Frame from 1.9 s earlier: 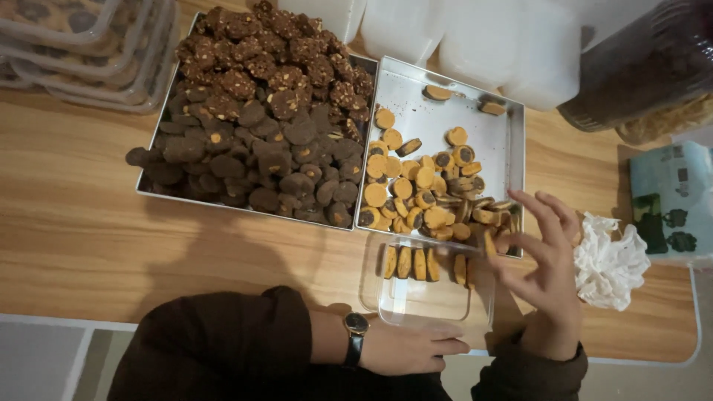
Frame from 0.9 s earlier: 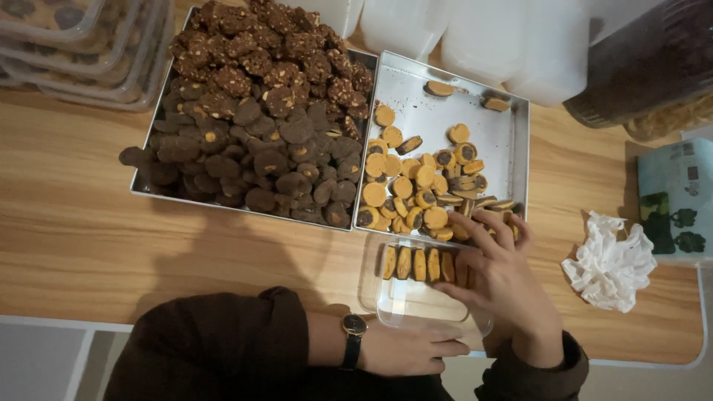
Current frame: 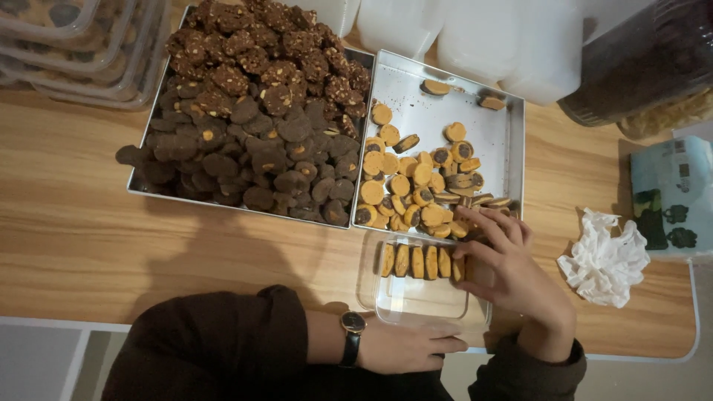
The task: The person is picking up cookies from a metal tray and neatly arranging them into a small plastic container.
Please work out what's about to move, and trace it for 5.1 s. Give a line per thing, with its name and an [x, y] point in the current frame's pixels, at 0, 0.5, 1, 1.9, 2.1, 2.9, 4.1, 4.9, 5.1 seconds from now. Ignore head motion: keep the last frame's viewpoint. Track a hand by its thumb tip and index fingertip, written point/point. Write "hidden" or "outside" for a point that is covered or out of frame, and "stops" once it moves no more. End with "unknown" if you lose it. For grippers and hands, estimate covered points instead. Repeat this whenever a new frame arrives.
yellow cookie with chocolate base: hidden hidden hidden [497, 202] [498, 205] [424, 278] [405, 295] [396, 296] [393, 295]
right hand: [453, 283]/[457, 260] [462, 285]/[458, 263] [513, 204]/[516, 191] [488, 206]/[489, 197] [489, 206]/[489, 196] [425, 293]/[427, 279] [405, 317]/[399, 305] [397, 308]/[396, 289] [395, 304]/[390, 283]

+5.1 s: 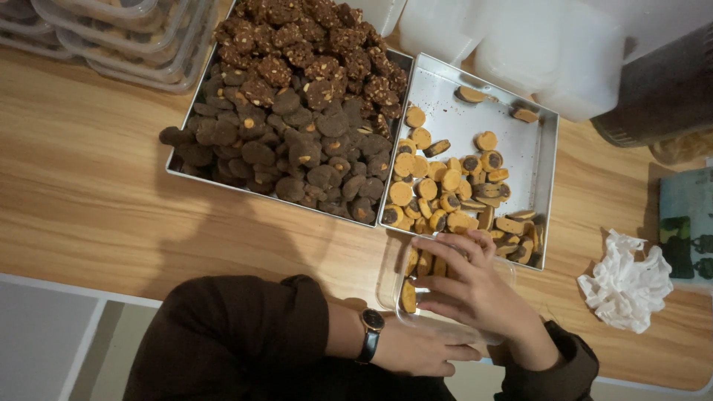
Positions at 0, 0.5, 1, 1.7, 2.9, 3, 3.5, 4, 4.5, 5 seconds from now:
yellow cookie with chocolate base: hidden hidden hidden hidden [495, 216] [491, 222] [427, 302] [421, 301] stops
right hand: [416, 304]/[413, 283] [413, 301]/[407, 278] [417, 302]/[414, 292] [509, 236]/[517, 228] [498, 217]/[504, 212] [494, 227]/[501, 219] [436, 315]/[433, 303] [431, 309]/[431, 308] [434, 297]/[437, 292] [427, 297]/[427, 294]

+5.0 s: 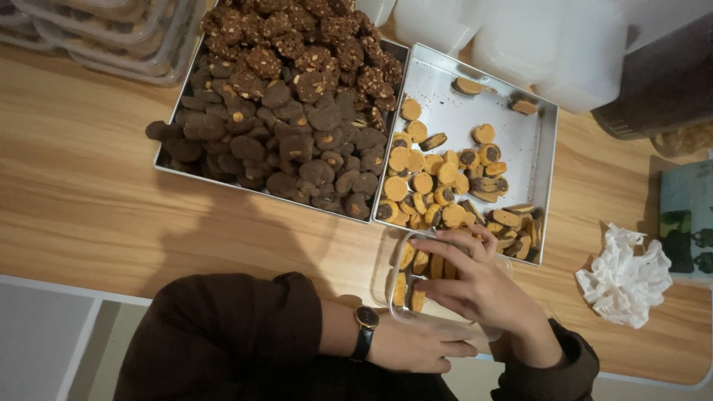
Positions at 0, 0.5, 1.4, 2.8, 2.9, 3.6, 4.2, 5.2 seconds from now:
yellow cookie with chocolate base: hidden hidden hidden [475, 211] [475, 211] [478, 211] [444, 269] [430, 301]
right hand: [421, 295]/[422, 292] [417, 295]/[409, 285] [454, 269]/[453, 256] [477, 219]/[485, 209] [478, 219]/[487, 211] [475, 220]/[477, 199] [446, 277]/[441, 265] [437, 300]/[434, 297]

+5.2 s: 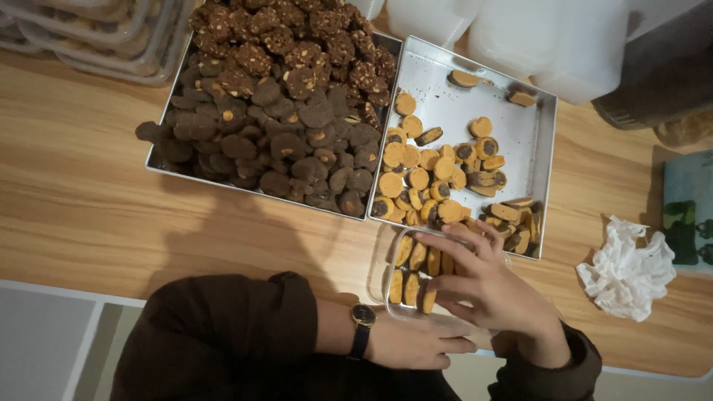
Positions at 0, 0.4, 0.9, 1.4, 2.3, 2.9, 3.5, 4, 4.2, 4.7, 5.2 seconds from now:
right hand: [434, 297]/[431, 294] [431, 288]/[425, 289] [434, 285]/[431, 281] [428, 291]/[428, 282] [433, 278]/[437, 264] [539, 198]/[551, 207] [516, 204]/[515, 201] [497, 218]/[491, 204] [496, 219]/[499, 206] [513, 207]/[520, 199] [512, 210]/[517, 201]

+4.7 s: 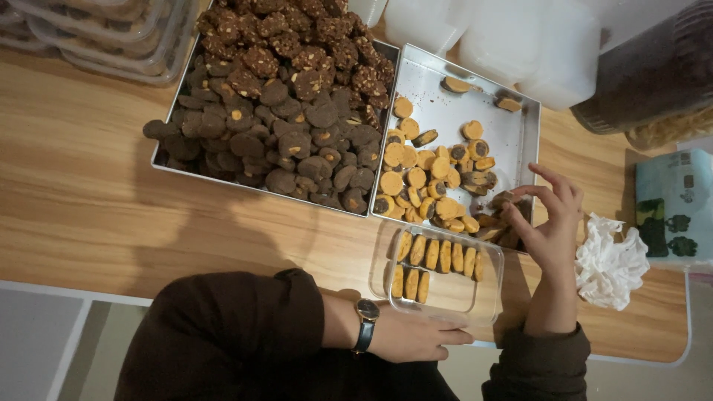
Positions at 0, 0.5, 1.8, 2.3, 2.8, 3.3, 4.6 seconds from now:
yellow cookie with chocolate base: [502, 200] [497, 202] [504, 198] [494, 203] [499, 201] [510, 198] [442, 291]
right hand: [506, 203]/[512, 196] [505, 207]/[509, 198] [508, 204]/[513, 197] [501, 211]/[510, 201] [502, 208]/[515, 199] [516, 205]/[526, 196] [448, 301]/[455, 293]

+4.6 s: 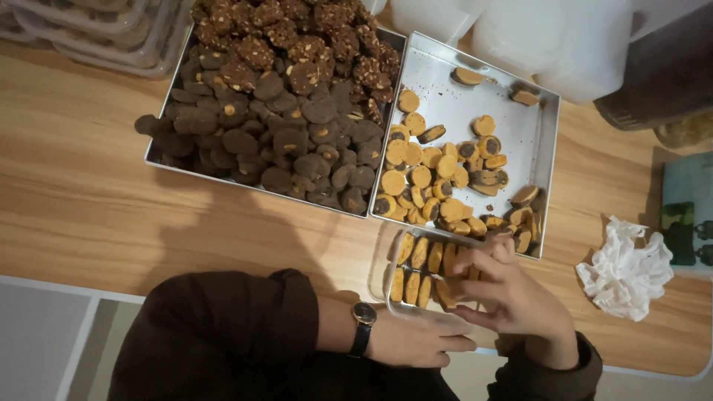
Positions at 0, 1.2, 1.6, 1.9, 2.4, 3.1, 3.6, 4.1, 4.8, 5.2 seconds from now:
yellow cookie with chocolate base: [524, 195] [524, 195] [524, 195] [524, 195] [524, 195] [524, 195] [524, 195] [526, 194] [527, 185] [468, 271]
right hand: [450, 308]/[457, 300] [450, 299]/[441, 290] [447, 298]/[442, 292] [447, 298]/[441, 292] [447, 298]/[444, 292] [444, 304]/[436, 296] [499, 243]/[500, 239] [527, 192]/[542, 201] [532, 190]/[535, 185] [477, 282]/[473, 274]

